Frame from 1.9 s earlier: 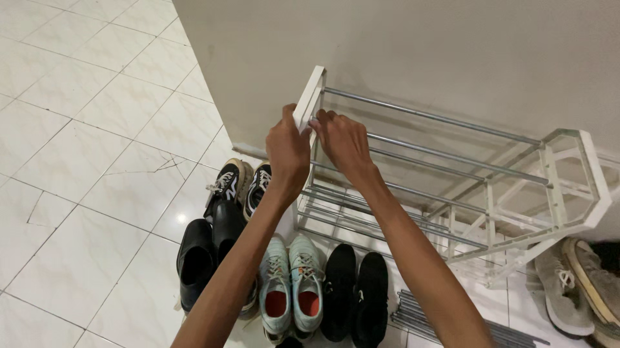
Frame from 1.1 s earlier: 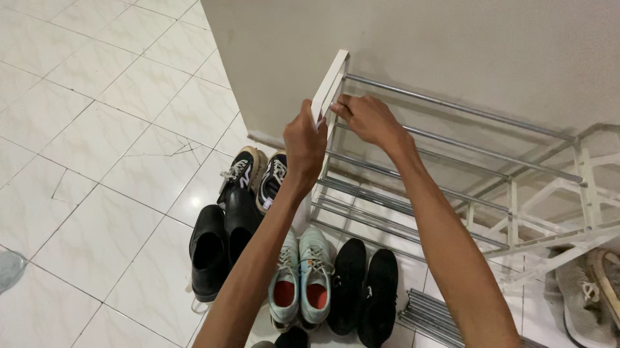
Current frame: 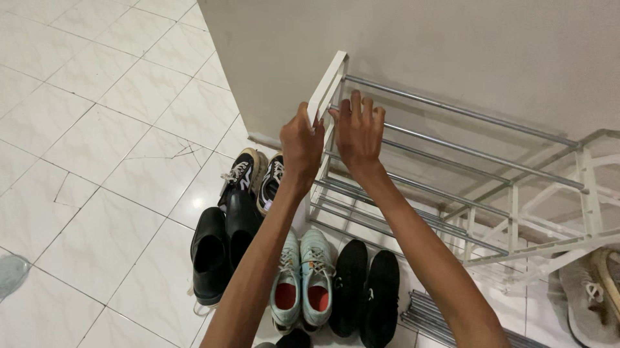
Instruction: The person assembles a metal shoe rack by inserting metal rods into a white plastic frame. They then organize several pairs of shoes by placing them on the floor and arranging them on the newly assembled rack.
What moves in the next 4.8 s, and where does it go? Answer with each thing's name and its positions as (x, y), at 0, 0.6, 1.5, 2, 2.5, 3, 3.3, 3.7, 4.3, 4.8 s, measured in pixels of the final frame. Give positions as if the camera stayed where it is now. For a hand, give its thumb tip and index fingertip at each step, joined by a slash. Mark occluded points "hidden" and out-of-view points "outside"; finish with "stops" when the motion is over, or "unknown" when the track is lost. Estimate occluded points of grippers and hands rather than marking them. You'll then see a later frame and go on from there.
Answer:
right hand: (332, 110)/(346, 108) (332, 107)/(345, 124) (336, 115)/(353, 111) (334, 112)/(350, 128) (331, 107)/(343, 128) (333, 119)/(354, 117) (335, 115)/(355, 129) (333, 113)/(343, 132) (333, 118)/(347, 116) (334, 119)/(348, 117)

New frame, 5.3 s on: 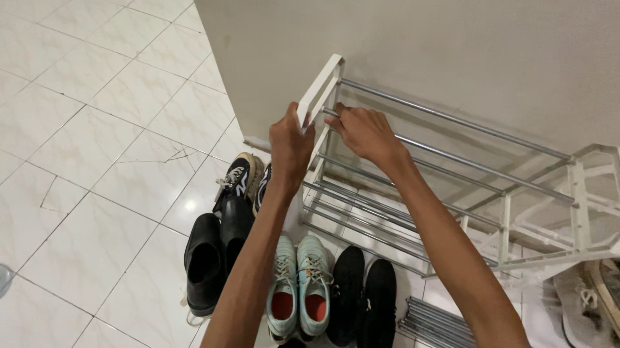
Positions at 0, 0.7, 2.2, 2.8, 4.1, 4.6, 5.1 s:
silver metal rod: (449, 156) (431, 147) (406, 129) (401, 128) (404, 136) (404, 133) (407, 131)
white plastic and metal shoe rack: (440, 188) (414, 180) (409, 158) (407, 158) (407, 163) (408, 158) (411, 157)
left hand: (312, 121)/(304, 113) (411, 146)/(419, 135) (520, 176)/(521, 167) (522, 175)/(510, 171) (514, 177)/(526, 170) (525, 177)/(521, 172) (533, 177)/(524, 173)
right hand: (327, 118)/(339, 116) (447, 149)/(461, 147) (531, 194)/(538, 186) (532, 193)/(536, 183) (540, 195)/(545, 186) (541, 197)/(546, 187) (545, 194)/(550, 187)

